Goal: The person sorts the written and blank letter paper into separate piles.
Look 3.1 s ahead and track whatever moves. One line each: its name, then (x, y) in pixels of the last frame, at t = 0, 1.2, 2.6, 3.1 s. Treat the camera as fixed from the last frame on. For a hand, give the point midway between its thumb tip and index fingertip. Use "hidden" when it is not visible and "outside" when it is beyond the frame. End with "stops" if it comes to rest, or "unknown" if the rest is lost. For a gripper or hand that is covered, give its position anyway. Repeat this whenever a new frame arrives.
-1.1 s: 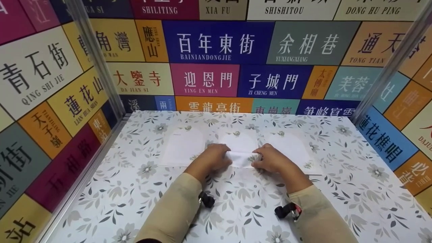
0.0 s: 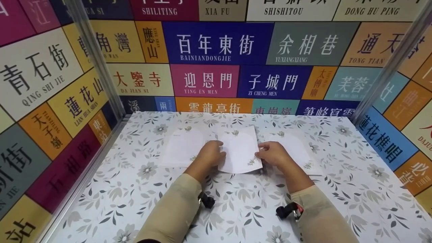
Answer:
white letter paper with floral corners: (239, 150) (248, 144) (292, 154) (293, 155)
left hand: (228, 145) (232, 140) (273, 149) (275, 150)
right hand: (261, 146) (272, 143) (317, 154) (317, 154)

